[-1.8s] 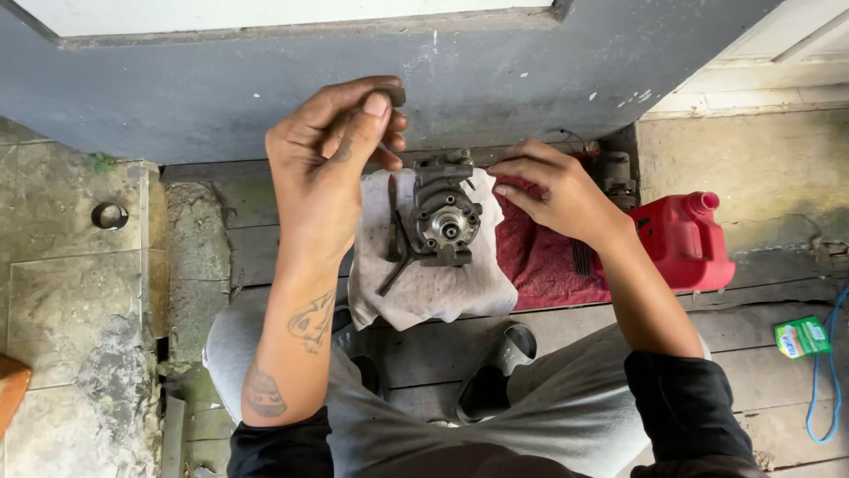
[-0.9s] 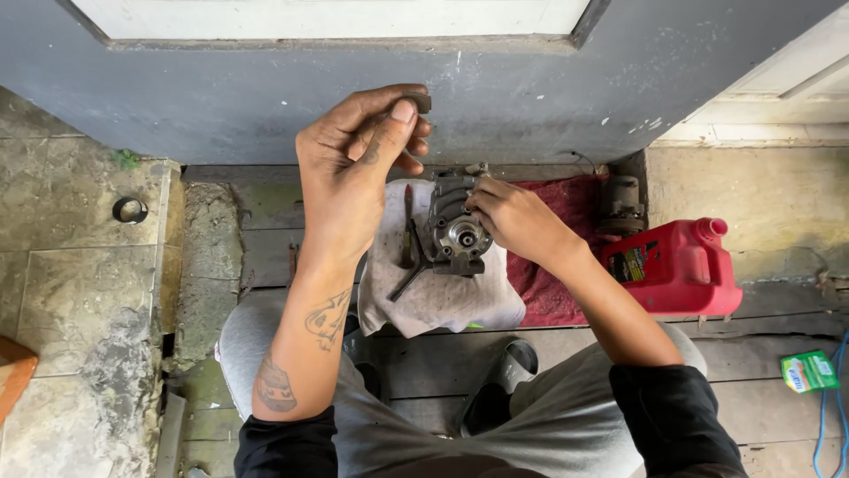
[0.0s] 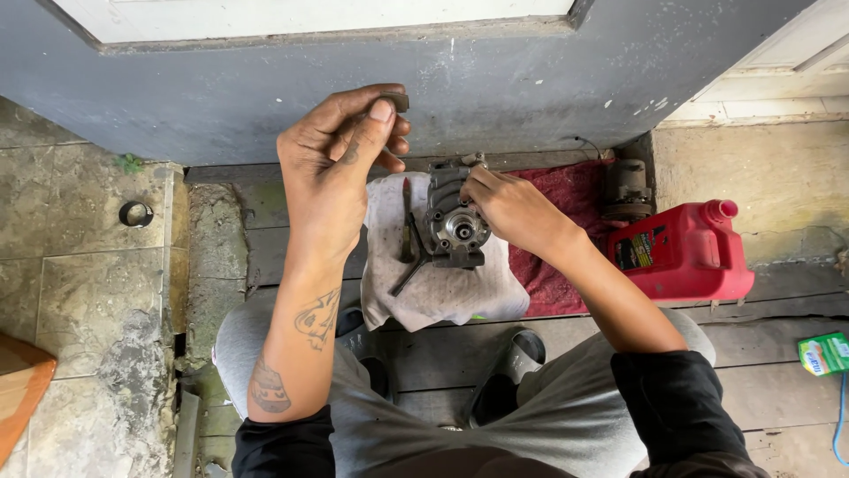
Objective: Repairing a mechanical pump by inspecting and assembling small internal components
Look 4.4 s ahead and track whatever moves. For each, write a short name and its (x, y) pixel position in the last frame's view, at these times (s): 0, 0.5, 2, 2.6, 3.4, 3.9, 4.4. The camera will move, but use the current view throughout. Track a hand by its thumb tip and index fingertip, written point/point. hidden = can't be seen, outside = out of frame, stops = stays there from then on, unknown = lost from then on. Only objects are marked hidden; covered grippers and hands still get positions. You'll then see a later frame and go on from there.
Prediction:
small dark piece of sandpaper: (397, 101) (401, 102) (498, 168) (502, 172) (495, 165) (500, 169) (496, 174)
left hand: (387, 114)/(392, 92) (390, 116)/(395, 92) (492, 177)/(497, 163) (492, 180)/(497, 172) (481, 169)/(492, 158) (492, 179)/(497, 168) (493, 174)/(489, 173)
right hand: (483, 198)/(474, 194) (474, 201)/(471, 198) (505, 176)/(529, 143) (503, 176)/(519, 157) (516, 167)/(510, 159) (503, 177)/(523, 159) (501, 181)/(527, 176)

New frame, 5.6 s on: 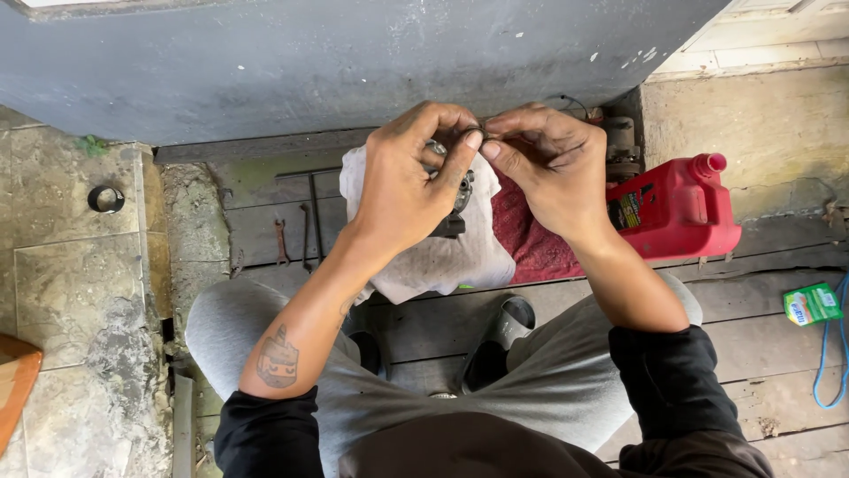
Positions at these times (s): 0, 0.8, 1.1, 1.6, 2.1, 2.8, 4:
small dark piece of sandpaper: (479, 130) (445, 104) (476, 128) (482, 134) (478, 142) (468, 123) (449, 140)
small metal washer: (484, 139) (490, 148) (494, 128) (488, 128) (485, 143) (498, 127) (482, 144)
left hand: (473, 134)/(479, 126) (442, 111)/(443, 109) (471, 139)/(473, 129) (469, 136)/(478, 125) (472, 152)/(471, 144) (463, 138)/(469, 122) (445, 153)/(447, 141)
right hand: (478, 146)/(487, 128) (498, 150)/(502, 138) (504, 130)/(509, 115) (483, 136)/(491, 120) (489, 153)/(533, 119) (509, 134)/(512, 118) (490, 143)/(491, 135)

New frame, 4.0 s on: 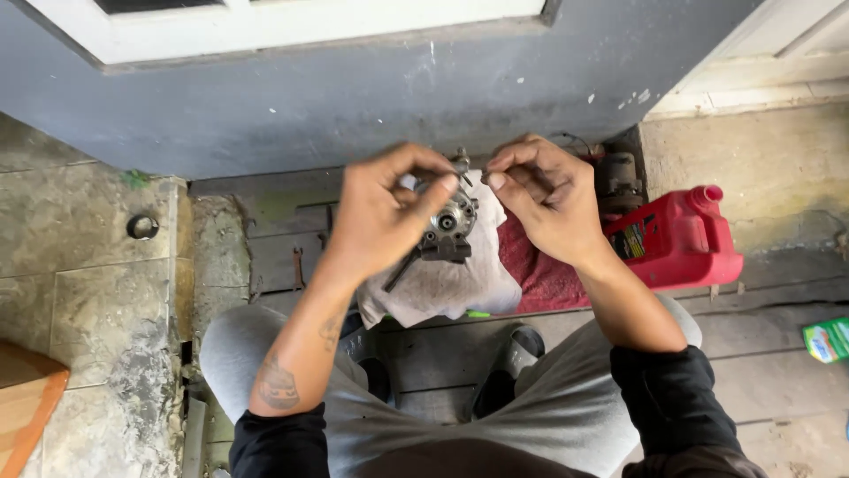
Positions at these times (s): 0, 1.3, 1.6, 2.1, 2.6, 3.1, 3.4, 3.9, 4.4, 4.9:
small dark piece of sandpaper: (455, 174) (475, 192) (479, 192) (483, 197) (496, 218) (491, 212) (439, 169) (496, 210) stops
small metal washer: (486, 178) (481, 193) (486, 196) (492, 204) (500, 218) (496, 214) (508, 201) (500, 203) (496, 209) (496, 209)
left hand: (452, 186)/(454, 175) (469, 194)/(475, 184) (475, 199)/(479, 187) (478, 199)/(481, 189) (492, 226)/(494, 213) (488, 217)/(491, 209) (435, 179)/(441, 169) (492, 217)/(496, 206) stops
right hand: (493, 177)/(494, 170) (487, 198)/(502, 186) (491, 198)/(513, 206) (500, 208)/(540, 217) (501, 224)/(530, 215) (501, 220)/(525, 212) (515, 205)/(513, 196) (507, 206)/(500, 199) (498, 214)/(499, 197) (504, 215)/(498, 199)

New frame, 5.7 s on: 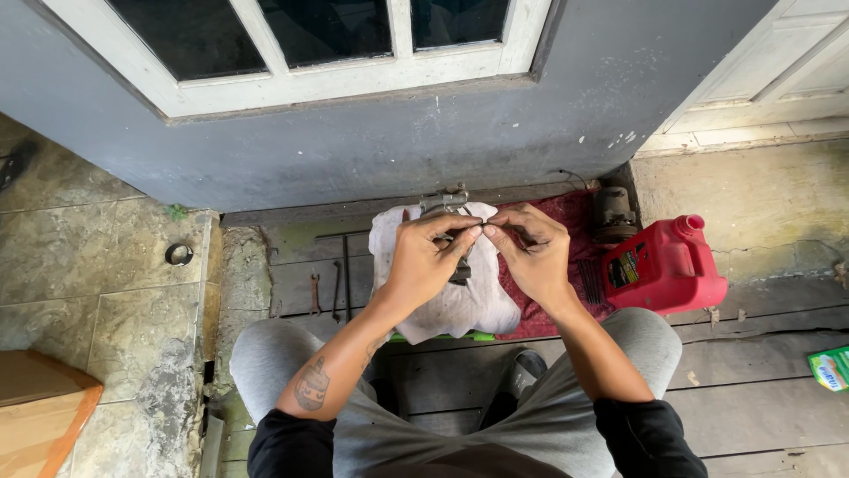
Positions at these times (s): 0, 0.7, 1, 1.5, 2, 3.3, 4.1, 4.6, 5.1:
small dark piece of sandpaper: (480, 226) (481, 225) (481, 224) (480, 225) (454, 204) (445, 189) (430, 169) (417, 180) (412, 192)
small metal washer: (484, 223) (485, 227) (490, 225) (486, 230) (484, 226) (597, 190) hidden hidden hidden
left hand: (475, 231)/(480, 223) (475, 227)/(478, 222) (469, 222)/(474, 221) (473, 224)/(475, 221) (450, 210)/(455, 205) (441, 193)/(442, 187) (421, 170)/(421, 168) (409, 181)/(410, 180) (407, 193)/(407, 192)
right hand: (486, 227)/(492, 222) (485, 232)/(486, 226) (492, 225)/(490, 220) (483, 231)/(479, 215) (494, 225)/(489, 219) (601, 191)/(601, 186) (585, 247)/(592, 246) (577, 274)/(586, 272) (580, 288)/(583, 282)

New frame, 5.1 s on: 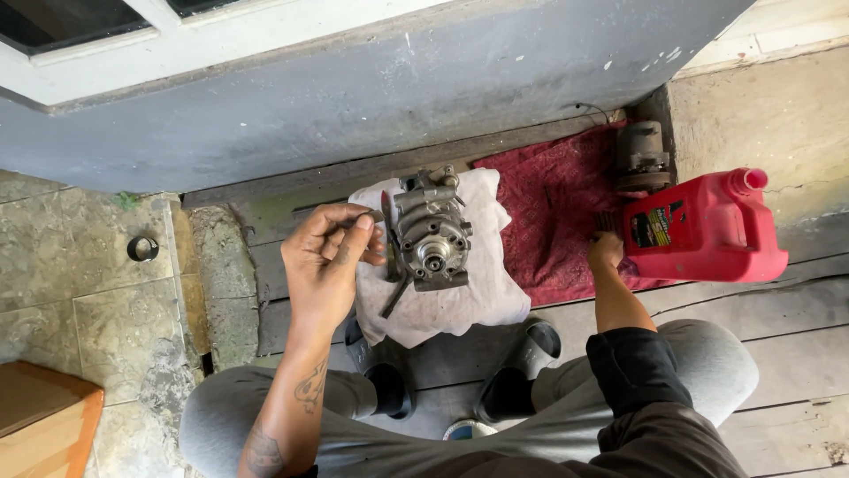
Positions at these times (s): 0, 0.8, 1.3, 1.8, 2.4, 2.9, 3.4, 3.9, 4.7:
small dark piece of sandpaper: (375, 215) (357, 225) (401, 253) hidden hidden (412, 305) stops
left hand: (367, 219)/(369, 215) (354, 221)/(355, 217) (402, 248)/(407, 236) (391, 285)/(391, 279) (424, 276)/(418, 275) (385, 238)/(385, 228) (401, 242)/(407, 222) (404, 232)/(406, 221) (406, 231)/(407, 227)
right hand: (592, 242)/(595, 235) (527, 113)/(538, 121) (425, 252)/(426, 236) (459, 242)/(450, 232) (467, 228)/(460, 213) (466, 232)/(459, 213) stops

